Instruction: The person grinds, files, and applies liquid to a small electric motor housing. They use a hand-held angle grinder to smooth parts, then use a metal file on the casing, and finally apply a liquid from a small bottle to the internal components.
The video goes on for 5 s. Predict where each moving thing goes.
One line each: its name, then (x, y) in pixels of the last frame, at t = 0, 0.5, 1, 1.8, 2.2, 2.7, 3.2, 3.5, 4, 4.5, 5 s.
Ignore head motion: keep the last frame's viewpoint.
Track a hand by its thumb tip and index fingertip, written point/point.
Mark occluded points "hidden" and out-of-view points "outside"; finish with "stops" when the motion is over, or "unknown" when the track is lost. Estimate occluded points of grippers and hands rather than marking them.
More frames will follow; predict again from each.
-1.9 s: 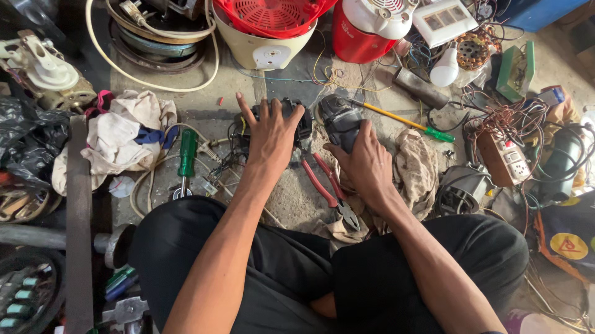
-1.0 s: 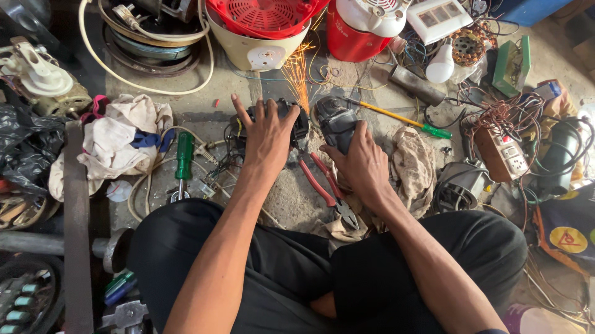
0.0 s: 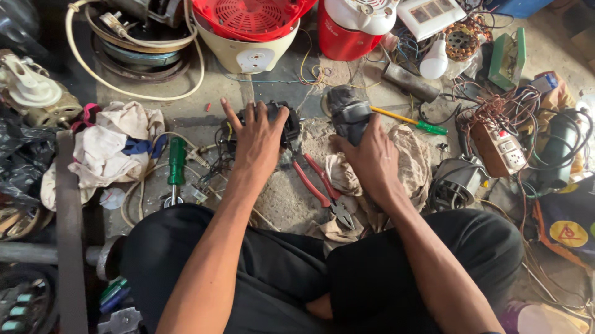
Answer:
dark grey angle grinder: (352, 119) (333, 126) (332, 126) (332, 125) (360, 116) (357, 116) (344, 120) (337, 124) (331, 126) stops
right hand: (332, 139)/(369, 125) (317, 147)/(355, 123) (317, 148)/(348, 132) (317, 147)/(351, 128) (341, 135)/(377, 123) (338, 134)/(374, 121) (325, 141)/(362, 125) (320, 146)/(355, 130) (317, 148)/(349, 133) (316, 147)/(351, 128) (316, 147)/(347, 132)

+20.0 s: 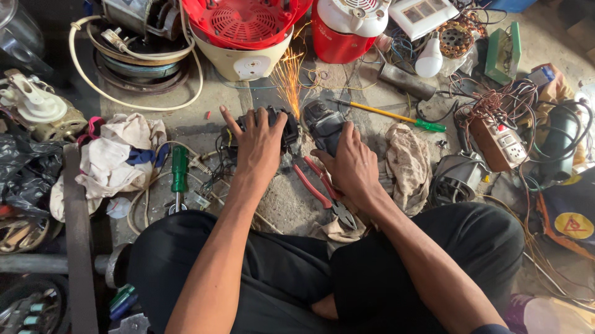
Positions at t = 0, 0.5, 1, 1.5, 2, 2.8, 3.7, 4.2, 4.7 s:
dark grey angle grinder: (328, 129) (326, 125) (331, 125) (328, 126) (327, 126) (328, 123) (326, 126) (341, 119) (346, 119)
right hand: (315, 154)/(349, 126) (312, 149)/(351, 119) (315, 147)/(349, 128) (313, 149)/(348, 126) (313, 149)/(349, 120) (312, 145)/(348, 123) (312, 148)/(348, 122) (326, 140)/(359, 121) (329, 139)/(365, 122)

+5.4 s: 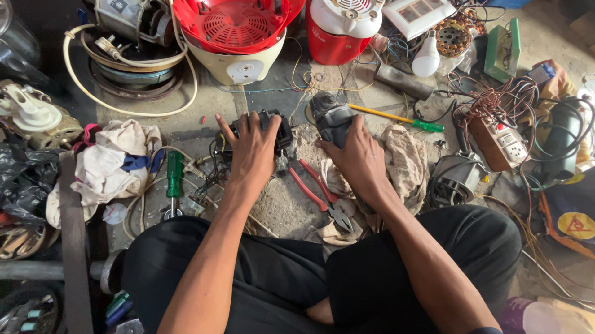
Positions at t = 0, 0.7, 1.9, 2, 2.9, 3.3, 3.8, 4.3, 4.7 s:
dark grey angle grinder: (335, 122) (322, 129) (340, 119) (343, 118) (319, 129) (318, 127) (333, 129) (338, 126) (339, 125)
right hand: (318, 143)/(353, 126) (306, 152)/(341, 133) (326, 140)/(358, 123) (328, 140)/(361, 125) (304, 152)/(341, 123) (304, 151)/(341, 125) (317, 152)/(352, 135) (323, 148)/(361, 125) (322, 147)/(357, 132)

